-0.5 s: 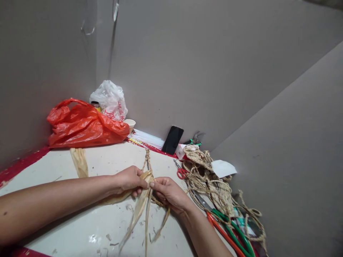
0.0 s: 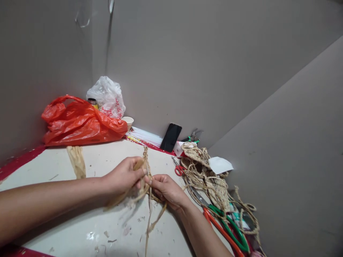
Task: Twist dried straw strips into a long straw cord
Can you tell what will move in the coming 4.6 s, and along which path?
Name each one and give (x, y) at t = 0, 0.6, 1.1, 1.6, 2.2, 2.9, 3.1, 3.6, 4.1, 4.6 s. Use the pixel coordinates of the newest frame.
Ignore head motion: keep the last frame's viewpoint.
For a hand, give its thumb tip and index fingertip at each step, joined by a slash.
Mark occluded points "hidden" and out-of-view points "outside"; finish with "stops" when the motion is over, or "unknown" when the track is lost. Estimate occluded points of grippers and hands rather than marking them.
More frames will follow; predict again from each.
long folded straw strip: (124, 191) (83, 155) (66, 151) stops
thin straw sliver: hidden hidden hidden hidden hidden hidden (135, 113) (123, 196) (113, 148) (109, 156)
left hand: (151, 172)/(145, 177) (109, 141)/(108, 138) (153, 176)/(149, 182) (151, 178)/(146, 178) (150, 179)/(147, 180) unknown
right hand: (147, 180)/(153, 190) (146, 181)/(151, 189) (148, 179)/(154, 189) (150, 177)/(153, 187) (148, 177)/(153, 186) (147, 179)/(149, 187) (148, 179)/(149, 187) (149, 176)/(148, 184) (152, 176)/(150, 182) (152, 177)/(149, 184)

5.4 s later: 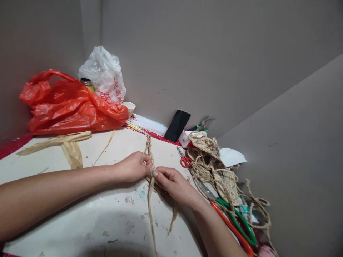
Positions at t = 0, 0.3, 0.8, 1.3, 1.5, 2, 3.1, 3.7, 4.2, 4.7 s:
left hand: (154, 171)/(151, 173) (151, 171)/(151, 174) (150, 172)/(152, 171) (149, 174)/(152, 174) (149, 180)/(154, 176) (155, 171)/(156, 175) (155, 175)/(148, 179) (154, 175)/(149, 181) (155, 176)/(150, 181) (158, 176)/(150, 179)
right hand: (152, 172)/(158, 184) (150, 171)/(159, 185) (151, 170)/(152, 183) (151, 169)/(158, 185) (150, 170)/(159, 186) (155, 169)/(162, 183) (151, 175)/(159, 186) (158, 179)/(162, 191) (149, 184)/(152, 199) unknown

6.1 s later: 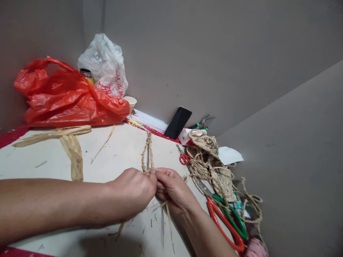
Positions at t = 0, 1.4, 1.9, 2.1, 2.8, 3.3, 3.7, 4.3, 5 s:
thin straw sliver: (105, 143) (105, 143) (105, 143) (105, 143) (105, 143) (105, 143) (105, 143) (111, 160) (123, 190)
left hand: (139, 195)/(147, 187) (156, 174)/(149, 179) (155, 173)/(150, 180) (156, 173)/(148, 177) (159, 174)/(151, 176) (152, 175)/(147, 180) (137, 197)/(144, 188) (117, 132)/(113, 131) (153, 163)/(150, 170)
right hand: (151, 169)/(155, 182) (151, 176)/(159, 187) (148, 174)/(147, 189) (148, 180)/(149, 192) (156, 166)/(153, 177) (152, 169)/(159, 185) (149, 171)/(159, 189) (151, 172)/(151, 181) (156, 169)/(156, 179)

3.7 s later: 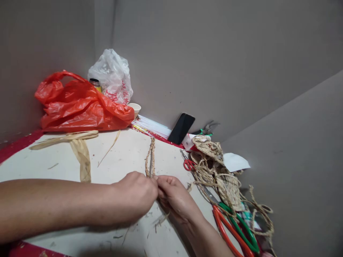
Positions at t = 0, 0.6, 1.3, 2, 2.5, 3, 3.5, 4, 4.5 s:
thin straw sliver: (110, 148) (117, 163) (129, 193) hidden hidden hidden hidden hidden hidden
tapered straw strip: hidden hidden hidden hidden hidden (137, 203) (145, 192) (176, 205) (240, 232)
left hand: (142, 201)/(149, 192) (123, 137)/(119, 136) (158, 168)/(155, 174) (160, 172)/(156, 179) (155, 167)/(152, 170) (154, 166)/(151, 169) (156, 170)/(153, 173) (160, 173)/(152, 176) (162, 174)/(154, 178)
right hand: (154, 175)/(163, 193) (156, 176)/(156, 185) (160, 173)/(160, 183) (156, 177)/(152, 188) (148, 206)/(139, 194) (143, 232)/(141, 236) (142, 208)/(139, 211) (188, 215)/(188, 219) (229, 200)/(223, 194)

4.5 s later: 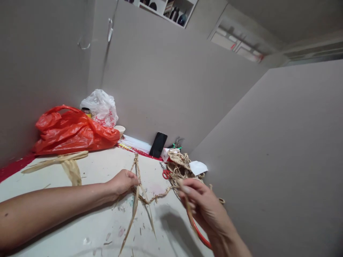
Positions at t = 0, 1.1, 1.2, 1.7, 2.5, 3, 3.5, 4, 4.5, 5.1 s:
tapered straw strip: (188, 207) (155, 213) (155, 213) (146, 209) hidden hidden hidden hidden hidden hidden
left hand: (144, 181)/(138, 186) (147, 181)/(143, 185) (147, 182)/(143, 185) (145, 181)/(142, 185) (143, 183)/(142, 188) (142, 183)/(140, 190) (141, 185)/(140, 185) (141, 183)/(140, 180) (141, 186)/(141, 183) (139, 198)/(136, 201)
right hand: (181, 188)/(180, 187) (144, 183)/(144, 187) (144, 183)/(145, 190) (142, 187)/(143, 197) (142, 187)/(145, 198) (140, 187)/(141, 200) (135, 194)/(135, 199) (139, 179)/(139, 189) (139, 182)/(140, 192) (136, 184)/(144, 199)

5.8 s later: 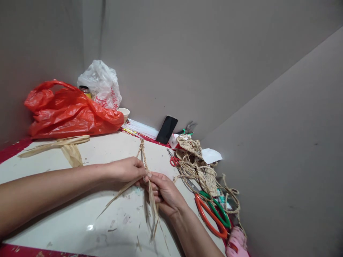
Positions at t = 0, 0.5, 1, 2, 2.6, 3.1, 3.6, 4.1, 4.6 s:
left hand: (149, 172)/(147, 179) (149, 175)/(147, 184) (149, 178)/(145, 181) (151, 180)/(148, 183) (151, 181)/(146, 187) (144, 183)/(139, 189) (132, 254)/(128, 256) (147, 177)/(145, 186) (149, 181)/(144, 188)
right hand: (147, 173)/(148, 182) (148, 174)/(149, 184) (149, 178)/(148, 188) (150, 210)/(159, 226) (147, 174)/(150, 189) (146, 175)/(151, 191) (145, 178)/(143, 184) (147, 178)/(147, 186) (146, 182)/(146, 193)

